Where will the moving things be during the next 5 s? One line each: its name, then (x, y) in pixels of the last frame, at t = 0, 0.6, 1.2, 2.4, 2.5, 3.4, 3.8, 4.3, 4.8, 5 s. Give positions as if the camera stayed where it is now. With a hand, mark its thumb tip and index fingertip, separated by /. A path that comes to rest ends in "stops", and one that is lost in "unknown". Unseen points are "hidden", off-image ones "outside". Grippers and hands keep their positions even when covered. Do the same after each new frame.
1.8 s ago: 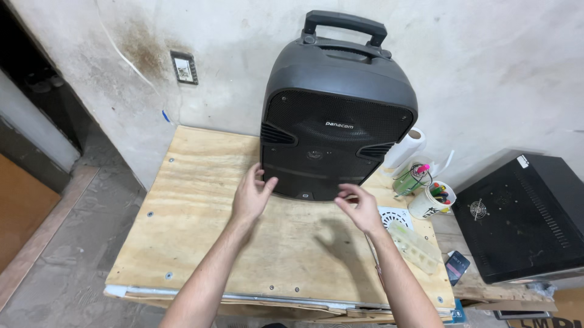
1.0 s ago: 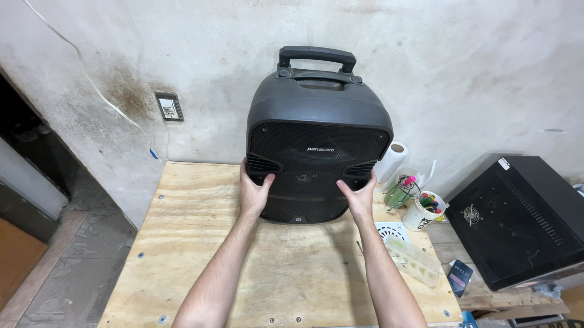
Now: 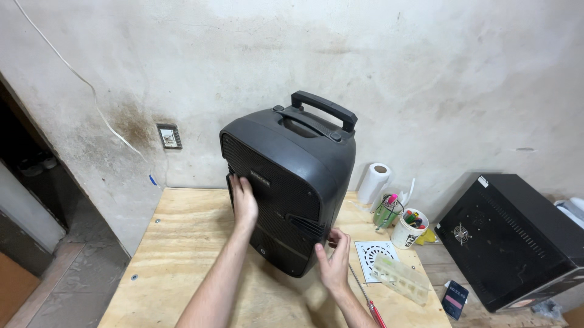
black portable trolley speaker: (289, 182) (287, 191) (238, 219) (261, 248) (258, 243) (258, 252) stops
red-handled screwdriver: (367, 298) (367, 298) (367, 298) (367, 298) (367, 298) (367, 298) (371, 297) (376, 296) (394, 271) (406, 245)
left hand: (243, 177)/(233, 175) (321, 205)/(305, 178) (205, 228)/(159, 209) (170, 258)/(165, 259) (177, 254)/(158, 248) (241, 249)/(221, 248) (337, 256)/(319, 238) (344, 255)/(323, 249) stops
right hand: (319, 241)/(333, 228) (345, 185)/(346, 178) (288, 227)/(306, 199) (228, 268)/(249, 239) (231, 263)/(247, 237) (298, 253)/(314, 251) (360, 272)/(359, 263) (376, 308)/(385, 304) (396, 291)/(395, 286) (408, 268)/(408, 259)

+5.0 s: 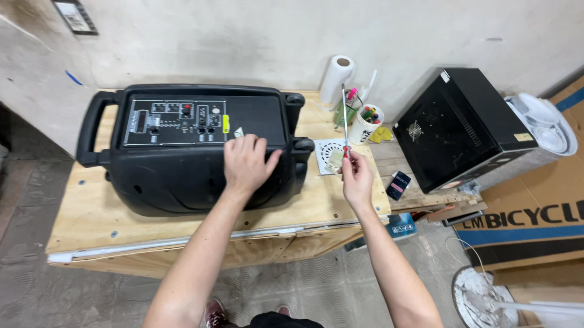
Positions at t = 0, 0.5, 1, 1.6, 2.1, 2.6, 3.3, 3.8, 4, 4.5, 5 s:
red-handled screwdriver: (346, 138) (273, 87) (242, 87) (226, 58) (211, 40) (221, 56) (221, 60) (221, 58) stops
left hand: (279, 150)/(261, 146) (175, 117)/(169, 107) (209, 105)/(212, 93) (214, 95)/(215, 91) (209, 80)/(213, 79) (215, 92)/(219, 89) (217, 90)/(220, 91) (222, 92)/(216, 90) (222, 93)/(217, 90) (220, 90)/(219, 87) (220, 86)/(224, 85)
right hand: (346, 159)/(348, 152) (292, 97)/(297, 92) (260, 75)/(266, 71) (218, 65)/(222, 55) (203, 52)/(213, 50) (211, 65)/(216, 63) (210, 69)/(217, 68) (215, 69)/(216, 65) stops

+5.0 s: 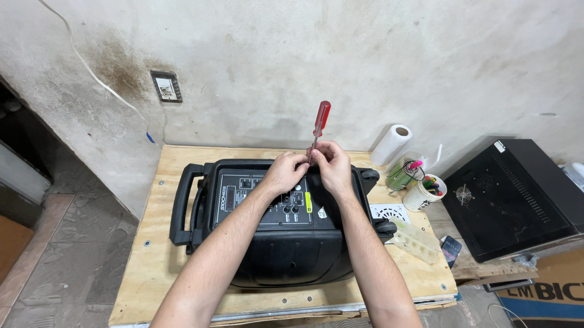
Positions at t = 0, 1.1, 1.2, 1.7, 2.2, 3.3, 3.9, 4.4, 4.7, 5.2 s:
red-handled screwdriver: (316, 137) (316, 137) (317, 138) (321, 132) (308, 130) (288, 136) stops
left hand: (309, 164)/(312, 162) (313, 167)/(308, 160) (312, 166)/(310, 160) (313, 168)/(313, 163) (292, 162)/(296, 159) (285, 168)/(284, 161) stops
right hand: (310, 150)/(312, 143) (308, 151)/(308, 142) (311, 150)/(311, 140) (312, 150)/(315, 137) (296, 143)/(296, 134) (281, 148)/(279, 148) (279, 149)/(281, 144) (279, 150)/(287, 147) (280, 149)/(286, 142) (287, 133)/(286, 129)

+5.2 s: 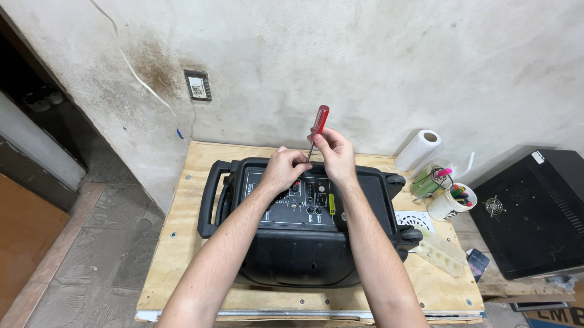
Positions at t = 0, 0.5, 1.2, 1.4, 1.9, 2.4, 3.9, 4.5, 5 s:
right hand: (314, 133)/(313, 129) (313, 138)/(312, 128) (303, 148)/(305, 138) (303, 148)/(308, 137) (300, 150)/(304, 143) (297, 154)/(302, 146) (301, 149)/(302, 142) (305, 147)/(305, 139) (304, 147)/(304, 138)

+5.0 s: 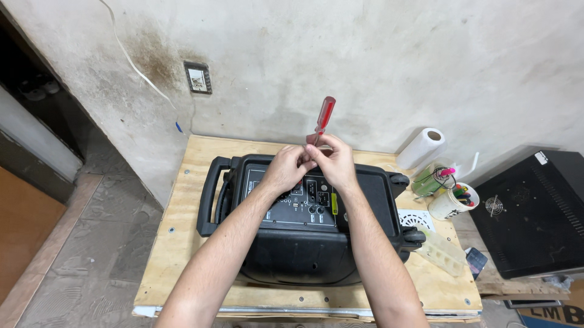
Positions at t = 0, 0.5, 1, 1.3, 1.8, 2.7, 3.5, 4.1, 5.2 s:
red-handled screwdriver: (318, 134) (296, 120) (292, 127) (289, 130) (291, 132) (289, 132) (287, 127) stops
left hand: (315, 165)/(310, 161) (292, 155)/(290, 152) (286, 158)/(288, 155) (285, 160)/(287, 157) (285, 160)/(290, 159) (286, 158)/(290, 154) (285, 156)/(288, 152) stops
right hand: (309, 146)/(308, 136) (284, 133)/(285, 133) (280, 137)/(281, 134) (279, 141)/(281, 139) (276, 144)/(281, 140) (304, 99)/(288, 102) (280, 130)/(283, 119) (277, 138)/(282, 134) (278, 140)/(280, 132)

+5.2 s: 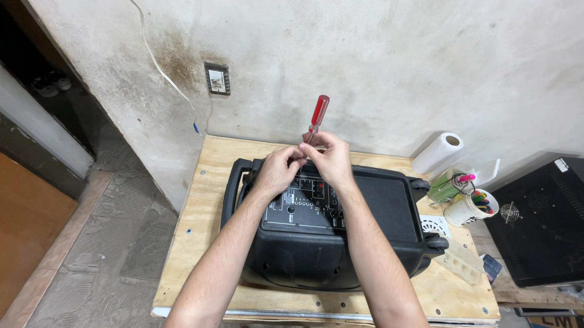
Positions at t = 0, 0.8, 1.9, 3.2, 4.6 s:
red-handled screwdriver: (312, 131) (314, 130) (311, 133) (291, 124) (278, 135)
left hand: (305, 161)/(306, 156) (308, 162)/(308, 160) (308, 164)/(306, 160) (286, 158)/(288, 155) (280, 160)/(286, 159)
right hand: (301, 145)/(303, 137) (302, 144)/(300, 133) (303, 147)/(303, 139) (282, 135)/(281, 134) (262, 99)/(267, 116)

